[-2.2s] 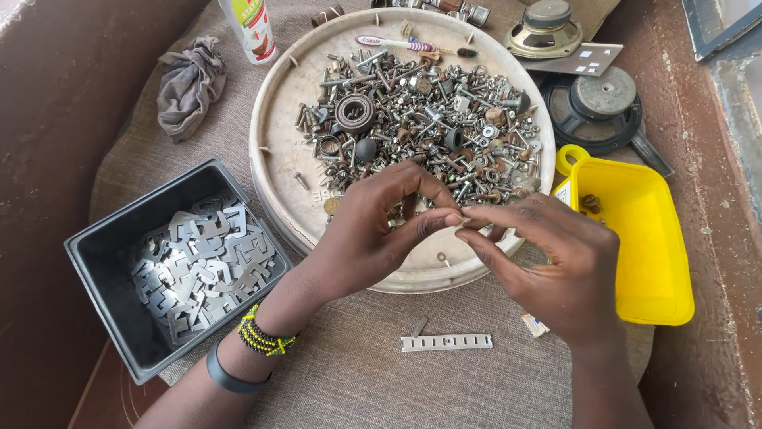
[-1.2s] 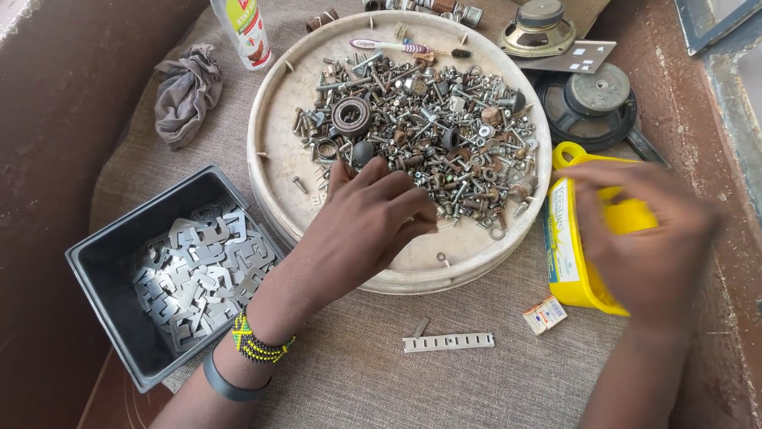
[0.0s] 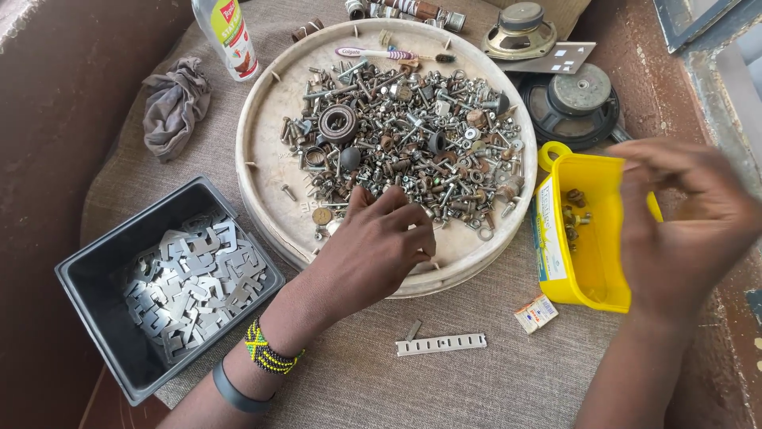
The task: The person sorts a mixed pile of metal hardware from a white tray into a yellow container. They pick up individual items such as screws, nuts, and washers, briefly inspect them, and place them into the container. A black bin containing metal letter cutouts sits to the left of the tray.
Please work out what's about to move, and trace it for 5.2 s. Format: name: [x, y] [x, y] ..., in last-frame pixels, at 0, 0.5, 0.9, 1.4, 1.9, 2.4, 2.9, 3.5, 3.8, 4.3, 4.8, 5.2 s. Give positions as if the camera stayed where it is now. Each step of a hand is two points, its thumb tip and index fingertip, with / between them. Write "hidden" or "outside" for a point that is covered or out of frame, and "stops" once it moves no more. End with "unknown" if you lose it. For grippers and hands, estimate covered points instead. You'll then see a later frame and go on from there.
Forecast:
small metal fastener: hidden [445, 221] [487, 211] hidden hidden hidden hidden hidden hidden hidden hidden hidden
long silver screw: hidden hidden hidden hidden hidden [432, 214] [667, 127] hidden hidden hidden hidden hidden
brass-colored bolt: hidden hidden hidden hidden hidden hidden hidden hidden hidden [431, 223] [435, 214] [635, 151]
left hand: [434, 256]/[419, 254] [436, 225]/[431, 223] [430, 216]/[435, 211] [368, 209]/[374, 203] [390, 192]/[386, 189] [424, 202]/[415, 198] [389, 232]/[375, 206] [359, 216]/[364, 212] [390, 204]/[383, 198] [426, 216]/[428, 212] [435, 225]/[435, 206] [358, 209]/[375, 200]
right hand: [637, 150]/[618, 149] [442, 232]/[445, 210] [495, 205]/[495, 203] [675, 152]/[662, 154] [521, 191]/[500, 196] [437, 234]/[437, 215] [674, 147]/[677, 135] [635, 150]/[624, 146] [523, 180]/[509, 180] [439, 230]/[444, 207] [447, 222]/[451, 204] [639, 149]/[656, 145]

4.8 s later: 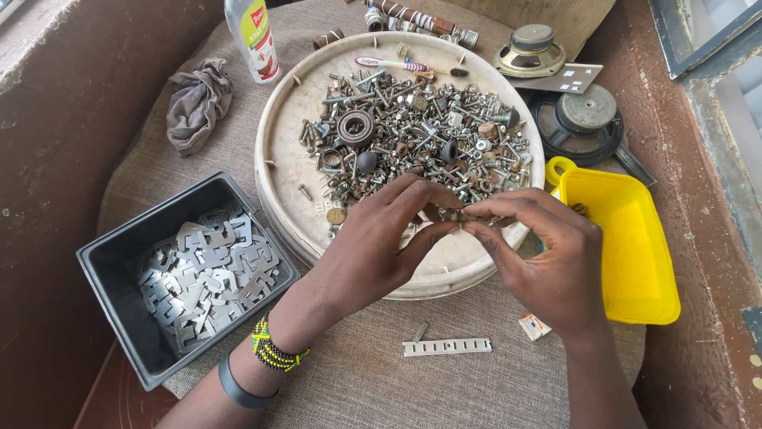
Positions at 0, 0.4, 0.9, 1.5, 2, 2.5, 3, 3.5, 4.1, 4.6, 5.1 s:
brass-colored bolt: [455, 217] [643, 168] hidden hidden hidden hidden hidden hidden hidden hidden hidden
small thin screw: hidden hidden hidden hidden hidden hidden hidden hidden hidden [432, 229] [499, 211]
left hand: [457, 226]/[456, 209] [374, 212]/[391, 203] [386, 217]/[392, 215] [434, 207]/[431, 199] [388, 215]/[415, 202] [378, 226]/[393, 223] [413, 214]/[415, 210] [402, 226]/[397, 226] [392, 220]/[388, 223] [430, 222]/[426, 224] [438, 226]/[433, 224]
right hand: [465, 226]/[470, 209] [647, 167]/[664, 163] [615, 198]/[602, 168] [482, 222]/[482, 200] [588, 173]/[584, 174] [620, 193]/[598, 178] [504, 210]/[494, 197] [565, 182]/[566, 176] [658, 196]/[658, 163] [515, 211]/[503, 194] [492, 220]/[495, 201]

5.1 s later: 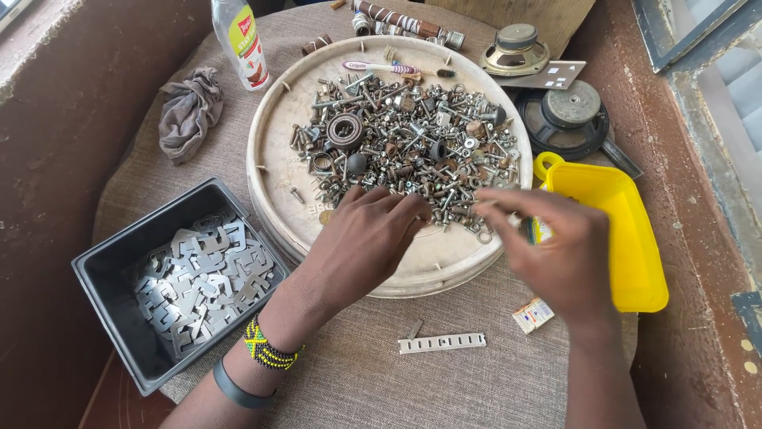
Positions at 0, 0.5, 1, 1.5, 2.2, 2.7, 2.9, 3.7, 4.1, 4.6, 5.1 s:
round-headed steel screw: hidden hidden hidden [450, 233] [624, 160] hidden hidden hidden hidden hidden hidden
left hand: [425, 223]/[420, 221] [377, 216]/[381, 213] [420, 213]/[412, 198] [451, 232]/[435, 222] [373, 220]/[381, 217] [390, 215]/[379, 218] [390, 217]/[400, 209] [331, 170]/[348, 154] [355, 229]/[363, 215] [373, 236]/[361, 235] [359, 246]/[352, 228]
right hand: [477, 216]/[480, 197] [603, 185]/[577, 158] [480, 216]/[471, 203] [449, 243]/[453, 220] [628, 163]/[629, 155] [609, 175]/[592, 170] [576, 174]/[562, 176] [548, 178]/[551, 154] [634, 199]/[602, 158] [574, 198]/[538, 184] [564, 192]/[534, 186]

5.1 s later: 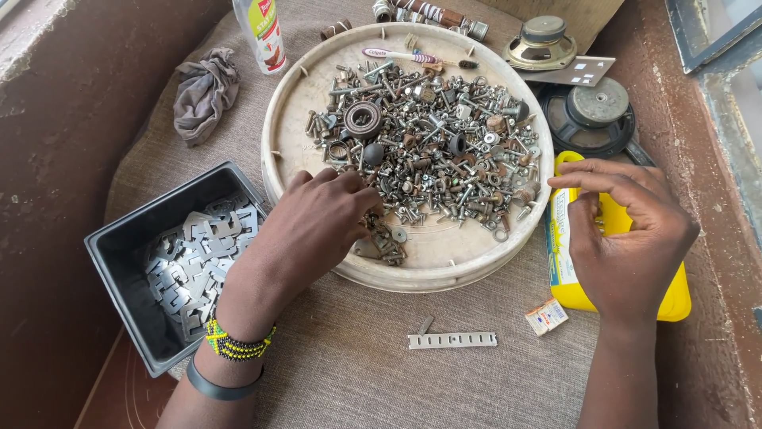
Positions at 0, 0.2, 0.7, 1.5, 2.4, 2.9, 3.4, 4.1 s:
left hand: [370, 237]/[364, 219] [329, 209]/[381, 193] [355, 203]/[383, 181] [458, 235]/[447, 218] [403, 254]/[391, 242] [409, 250]/[407, 241] [457, 228]/[447, 211] [455, 229]/[454, 189]
right hand: [590, 191]/[559, 184] [586, 192]/[556, 185] [574, 187]/[546, 187] [455, 254]/[457, 205] [609, 175]/[586, 175] [505, 207]/[489, 208] [454, 240]/[461, 201] [456, 241]/[457, 209]

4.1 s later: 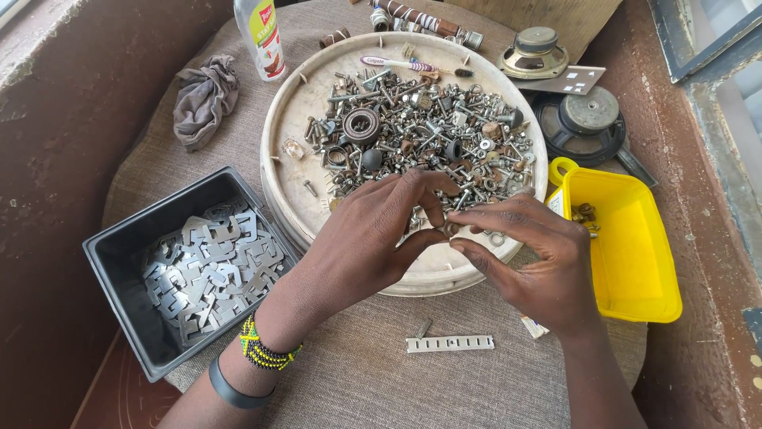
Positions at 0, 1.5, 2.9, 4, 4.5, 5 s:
left hand: [453, 233]/[452, 194] [410, 266]/[389, 252] [413, 253]/[393, 240] [430, 207]/[412, 203] [418, 198]/[410, 197] [412, 214]/[411, 207]
right hand: [454, 244]/[455, 213] [627, 193]/[629, 158] [659, 181]/[660, 155] [568, 173]/[560, 171] [635, 200]/[618, 165] [411, 248]/[410, 222]

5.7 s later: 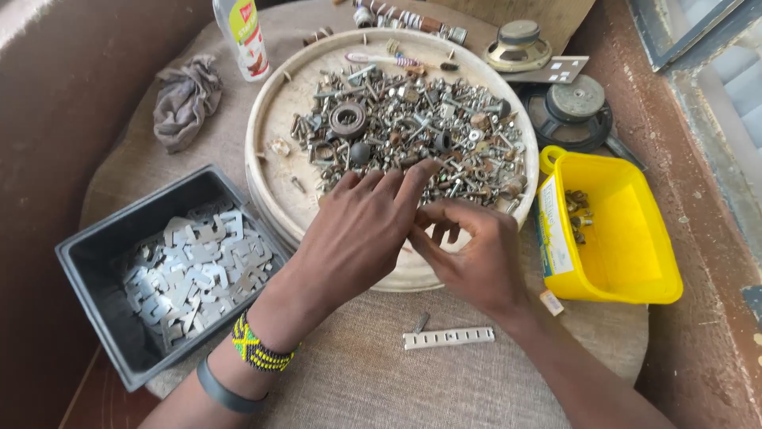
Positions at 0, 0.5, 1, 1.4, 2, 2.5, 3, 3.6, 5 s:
slim silver screw: [428, 203] [468, 186] hidden hidden hidden hidden hidden hidden hidden
stubby silver screw: hidden hidden hidden hidden [435, 206] [655, 144] hidden hidden hidden
small steel fastener: hidden hidden hidden hidden hidden hidden [435, 206] [601, 180] hidden
left hand: [387, 218]/[433, 164] [361, 216]/[368, 229] [365, 230]/[379, 230] [410, 236]/[396, 223] [418, 212]/[433, 188] [378, 221]/[388, 226] [436, 206]/[425, 199] [387, 218]/[379, 220] [365, 229]/[369, 238]
right hand: [404, 227]/[411, 220] [468, 190]/[474, 180] [636, 176]/[615, 159] [433, 239]/[421, 204] [438, 216]/[439, 201] [659, 152]/[662, 136] [439, 223]/[442, 196] [644, 157]/[652, 124] [683, 150]/[680, 162]

